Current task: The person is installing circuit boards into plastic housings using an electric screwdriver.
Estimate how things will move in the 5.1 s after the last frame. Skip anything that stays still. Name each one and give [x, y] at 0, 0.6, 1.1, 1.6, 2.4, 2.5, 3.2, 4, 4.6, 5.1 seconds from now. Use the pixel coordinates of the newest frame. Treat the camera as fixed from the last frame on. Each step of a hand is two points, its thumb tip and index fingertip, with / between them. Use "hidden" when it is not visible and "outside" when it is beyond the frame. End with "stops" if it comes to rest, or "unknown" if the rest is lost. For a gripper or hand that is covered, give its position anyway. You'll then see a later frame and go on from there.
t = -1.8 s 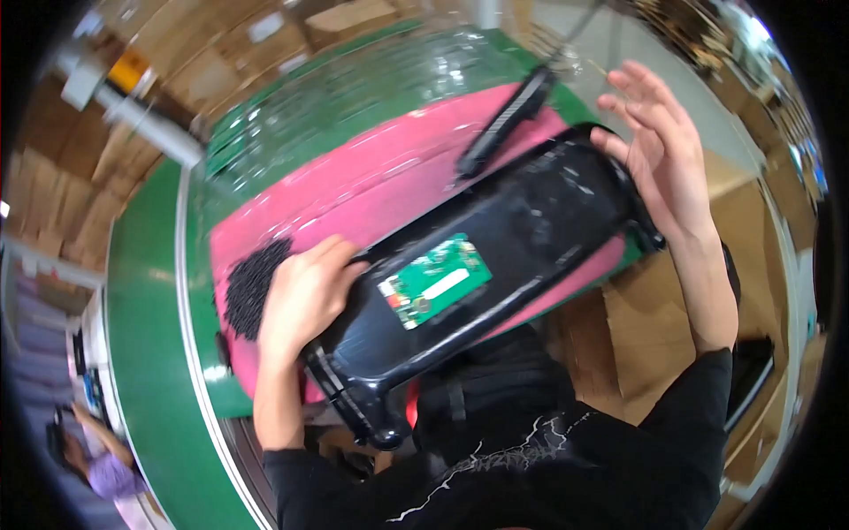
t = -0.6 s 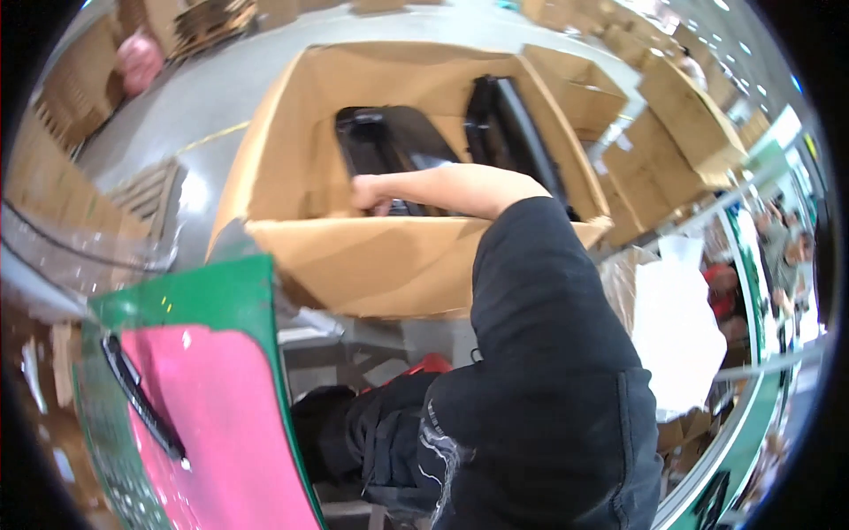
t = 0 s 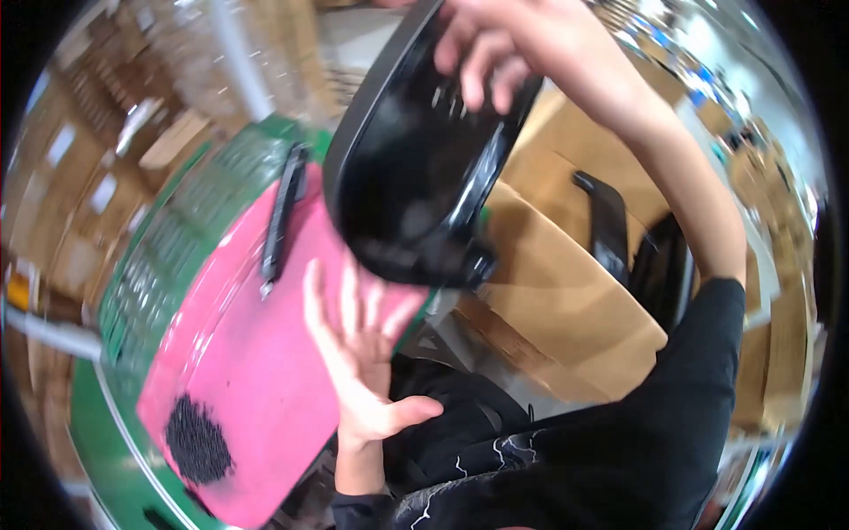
black plastic housing: [427, 146] [323, 331] [327, 346] [297, 375] stops
green circuit board: hidden [103, 357] [113, 350] [102, 348] [214, 386] [214, 386] [281, 391] [283, 381] [275, 375] [275, 375]
black electric screwdriver: [283, 212] [283, 212] [283, 212] [283, 212] [283, 212] [283, 212] [283, 212] [283, 212] [283, 212] [182, 300]
left hand: [438, 400]/[296, 269] [225, 428]/[208, 408] [242, 383]/[231, 384] [203, 383]/[184, 368] [227, 414]/[178, 394] [228, 415]/[178, 394] [275, 436]/[246, 404] [265, 428]/[238, 399] [203, 420]/[192, 406] [199, 412]/[196, 404]
right hand: [461, 40]/[458, 36] [349, 364]/[308, 354] [138, 351]/[127, 338] [112, 333]/[102, 327] [226, 335]/[202, 326] [229, 335]/[206, 327] [313, 373]/[271, 348] [305, 366]/[264, 343] [304, 152]/[304, 153] [189, 246]/[195, 247]

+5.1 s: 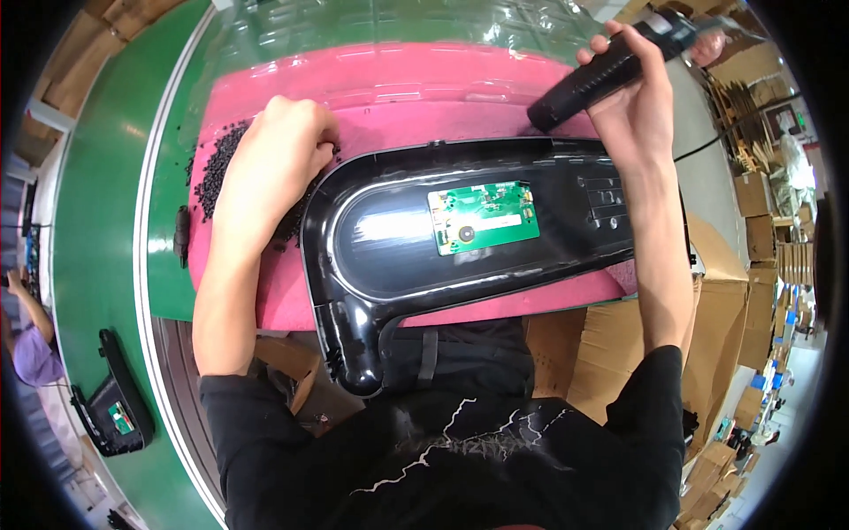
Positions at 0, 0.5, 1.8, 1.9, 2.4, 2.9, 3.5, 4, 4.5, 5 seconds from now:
black electric screwdriver: [613, 69] [601, 137] [603, 168] [604, 170] [611, 130] [583, 101] [600, 161] [586, 164] [575, 148] [584, 158]
left hand: [320, 148]/[329, 133] [457, 166]/[462, 151] [455, 176]/[466, 167] [454, 147]/[460, 140] [466, 195]/[462, 181] [450, 206]/[447, 195] [474, 189]/[471, 175] [472, 183]/[465, 164] [460, 165]/[456, 153] [456, 172]/[458, 157]
right hand: [621, 34]/[598, 31] [721, 139]/[682, 82] [699, 191]/[671, 126] [710, 200]/[681, 130] [675, 134]/[625, 96] [615, 92]/[579, 84] [711, 166]/[675, 119] [693, 183]/[656, 120] [681, 174]/[637, 105] [698, 173]/[664, 119]

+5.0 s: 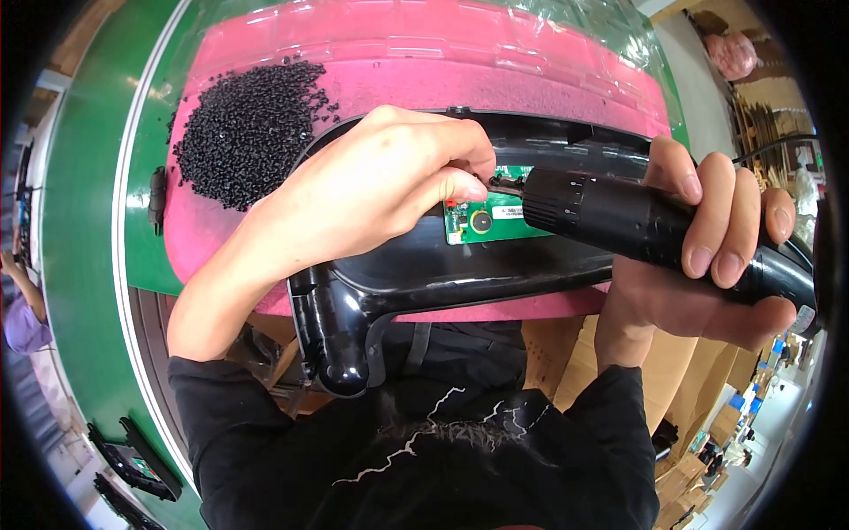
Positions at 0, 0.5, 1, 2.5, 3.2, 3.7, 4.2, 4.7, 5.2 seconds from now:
black plastic housing: [497, 215] [497, 215] [497, 215] [497, 215] [497, 215] [497, 215] [497, 215] [497, 215] [505, 248]
black electric screwdriver: [657, 228] [654, 221] [650, 198] [661, 255] [671, 299] [706, 339] [758, 270] [731, 251] [675, 116]
left hand: [470, 191]/[475, 167] [483, 166]/[476, 148] [447, 119]/[446, 107] [461, 231]/[455, 201] [445, 181]/[461, 159] [459, 244]/[449, 214] [494, 344]/[487, 91] [399, 86]/[414, 48] [409, 173]/[403, 139]
right hand: [779, 345]/[778, 237] [775, 339]/[769, 210] [734, 280]/[680, 110] [776, 395]/[800, 289] outside/[618, 324] outside/[769, 421] [796, 381]/[796, 258] [747, 342]/[726, 243] [753, 111]/[708, 81]

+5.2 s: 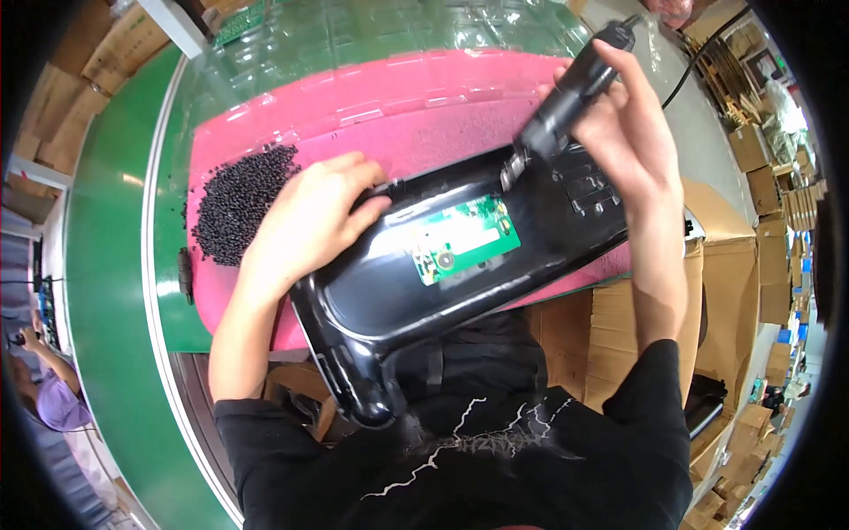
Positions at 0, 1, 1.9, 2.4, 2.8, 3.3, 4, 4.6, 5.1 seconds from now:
black plastic housing: [471, 249] hidden [110, 333] stops
black plastic housing: hidden [668, 336] [632, 199] [479, 239] [446, 237] [399, 209] stops
green circuit board: hidden hidden hidden hidden hidden [240, 26] [332, 83] [398, 210] [395, 201]
black electric screwdriver: [573, 95] [523, 86] stops
left hand: [379, 205]/[370, 184] [91, 342]/[96, 346] [329, 164]/[308, 127] [415, 111]/[411, 98] [352, 218]/[355, 188] [339, 195]/[339, 180] [262, 144]/[248, 74] [321, 252]/[328, 170] [331, 231]/[336, 170]
right hand: [603, 46]/[570, 51] [635, 345]/[664, 339] [643, 251]/[646, 266] [503, 297]/[527, 305] [485, 238]/[463, 205] [251, 44]/[249, 26] [317, 55]/[293, 48] [439, 202]/[436, 149] [433, 207]/[417, 149]

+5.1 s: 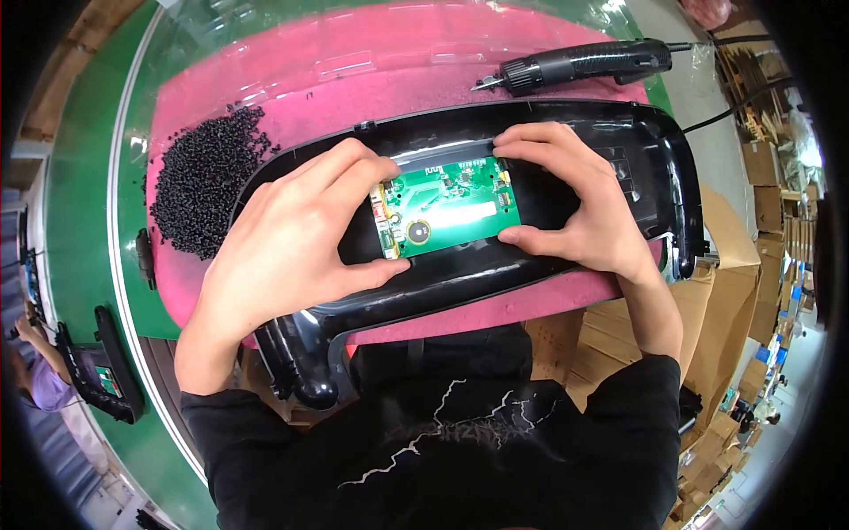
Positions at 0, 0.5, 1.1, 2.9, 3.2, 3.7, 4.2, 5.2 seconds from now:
green circuit board: [446, 207] [443, 227] [475, 190] stops
black electric screwdriver: [584, 65] [584, 65] [584, 65] [696, 245] [749, 222] [714, 125] [615, 101] [498, 118]
left hand: [379, 260]/[390, 174] [370, 278]/[378, 193] [380, 266]/[375, 188] [428, 207]/[434, 184] [411, 184]/[428, 161] [413, 192]/[416, 168] [374, 182]/[375, 167] [309, 74]/[305, 73]
right hand: [514, 232]/[506, 155] [499, 245]/[488, 173] [522, 243]/[520, 154] unknown

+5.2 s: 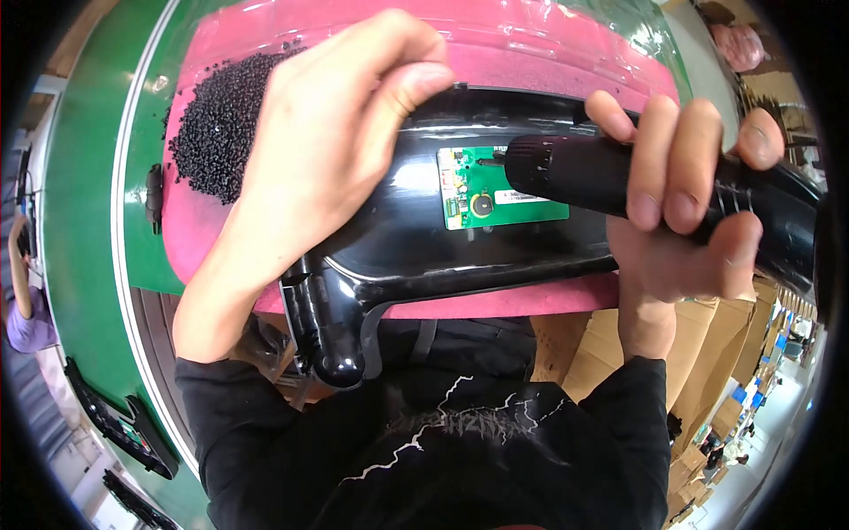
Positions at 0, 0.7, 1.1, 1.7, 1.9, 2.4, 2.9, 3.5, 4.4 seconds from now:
black electric screwdriver: [657, 188] [386, 118] [461, 209] [419, 168] [355, 214] [321, 308] [609, 230] [658, 213] [584, 241]
left hand: [434, 68]/[423, 64] [350, 141]/[351, 128] [377, 191]/[370, 172] [368, 125]/[350, 134] [345, 121]/[319, 130] [349, 220]/[341, 193] [415, 233]/[427, 165] [344, 83]/[337, 38] [421, 221]/[428, 192]
right hand: [752, 283]/[765, 158] [336, 140]/[331, 59] [640, 335]/[629, 147] [451, 170]/[446, 67] [332, 248]/[384, 126] [335, 426]/[356, 226] [752, 363]/[780, 220] [675, 239]/[678, 162] [686, 361]/[721, 239]

